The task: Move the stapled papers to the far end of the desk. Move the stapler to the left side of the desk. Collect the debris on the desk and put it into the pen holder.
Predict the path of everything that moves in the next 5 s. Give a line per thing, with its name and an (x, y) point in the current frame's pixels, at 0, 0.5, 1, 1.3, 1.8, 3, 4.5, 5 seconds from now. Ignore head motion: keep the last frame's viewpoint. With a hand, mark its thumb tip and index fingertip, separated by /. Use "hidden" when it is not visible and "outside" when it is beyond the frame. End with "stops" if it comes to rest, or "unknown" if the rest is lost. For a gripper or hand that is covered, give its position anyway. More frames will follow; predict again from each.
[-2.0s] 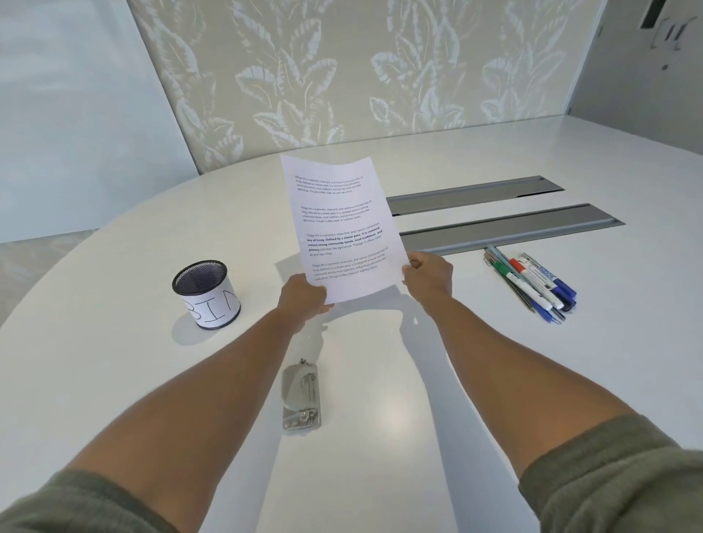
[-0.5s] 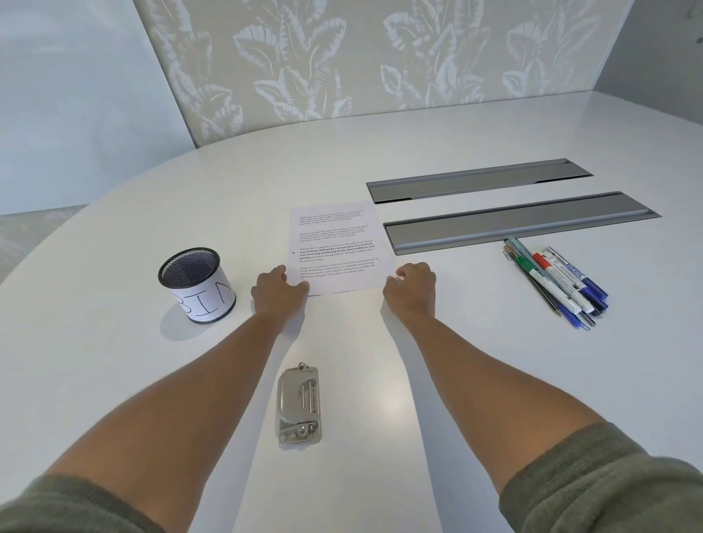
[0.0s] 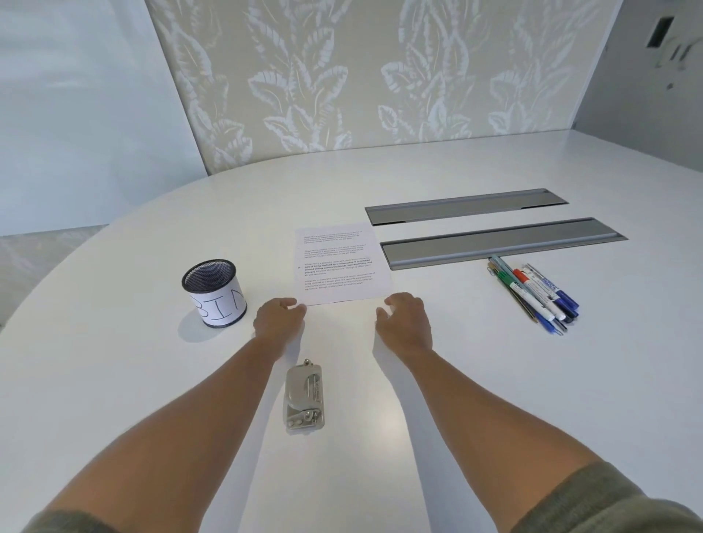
grey metal stapler: (304, 397) (304, 397) (304, 397) (304, 395) (275, 378) (116, 437) stops
left hand: (303, 305)/(296, 302) (294, 337)/(292, 346) (296, 364)/(276, 392) (294, 392)/(290, 394) (256, 372)/(258, 376) (96, 431)/(102, 442) (182, 422)/(180, 430) (183, 424)/(172, 453)
right hand: (383, 309)/(385, 301) (365, 349)/(370, 336) (354, 385)/(357, 368) (352, 392)/(357, 371) (353, 394)/(356, 374) (340, 379)/(340, 379) (330, 370)/(324, 361) (326, 386)/(298, 387)

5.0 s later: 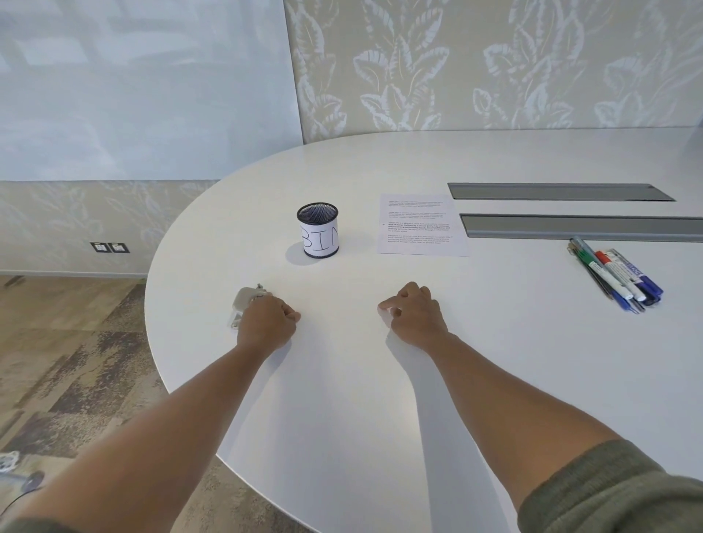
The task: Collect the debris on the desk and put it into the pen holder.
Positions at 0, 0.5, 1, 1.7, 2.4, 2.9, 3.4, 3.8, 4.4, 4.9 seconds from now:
left hand: (292, 315)/(287, 329) (321, 318)/(318, 326) (301, 306)/(307, 311) (294, 310)/(303, 312) (289, 310)/(299, 310) (330, 314)/(333, 312) (374, 326)/(369, 320) (375, 323)/(375, 324) (359, 336)/(373, 333) (297, 315)/(305, 315)
right hand: (403, 312)/(379, 310) (388, 322)/(377, 323) (376, 328)/(374, 323) (375, 331)/(374, 330) (382, 325)/(379, 329) (389, 327)/(382, 328) (388, 312)/(384, 313) (384, 310)/(384, 304) (386, 308)/(385, 302) (380, 304)/(377, 300)

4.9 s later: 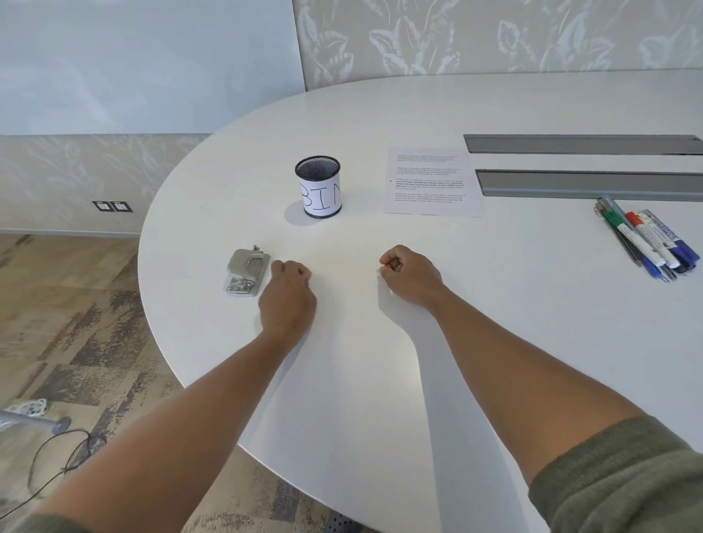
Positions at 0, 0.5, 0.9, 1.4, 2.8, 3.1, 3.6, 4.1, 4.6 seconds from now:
left hand: (295, 279)/(304, 278) (274, 285)/(283, 288) (285, 280)/(293, 281) (285, 290)/(290, 284) (300, 163)/(299, 173) (313, 163)/(309, 165) (311, 156)/(311, 157) (306, 195)/(301, 193) (290, 241)/(296, 241)
right hand: (384, 268)/(381, 264) (374, 264)/(371, 260) (375, 264)/(372, 260) (375, 264)/(372, 261) (328, 159)/(330, 153) (323, 163)/(325, 154) (322, 153)/(316, 148) (310, 210)/(310, 209) (302, 280)/(300, 282)

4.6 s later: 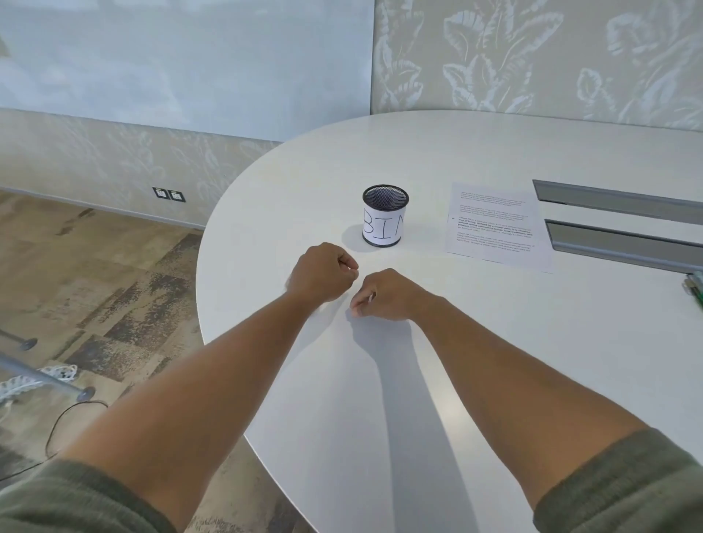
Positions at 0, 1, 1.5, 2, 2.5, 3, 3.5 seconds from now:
left hand: (351, 270)/(356, 271) (344, 293)/(359, 291) (364, 297)/(367, 295) (369, 296)/(369, 303) (362, 302)/(359, 305) (348, 280)/(360, 281) (384, 215)/(381, 211)
right hand: (355, 311)/(353, 313) (381, 295)/(370, 295) (379, 293)/(378, 288) (381, 292)/(381, 289) (386, 293)/(384, 292) (381, 290)/(382, 288) (400, 221)/(398, 219)

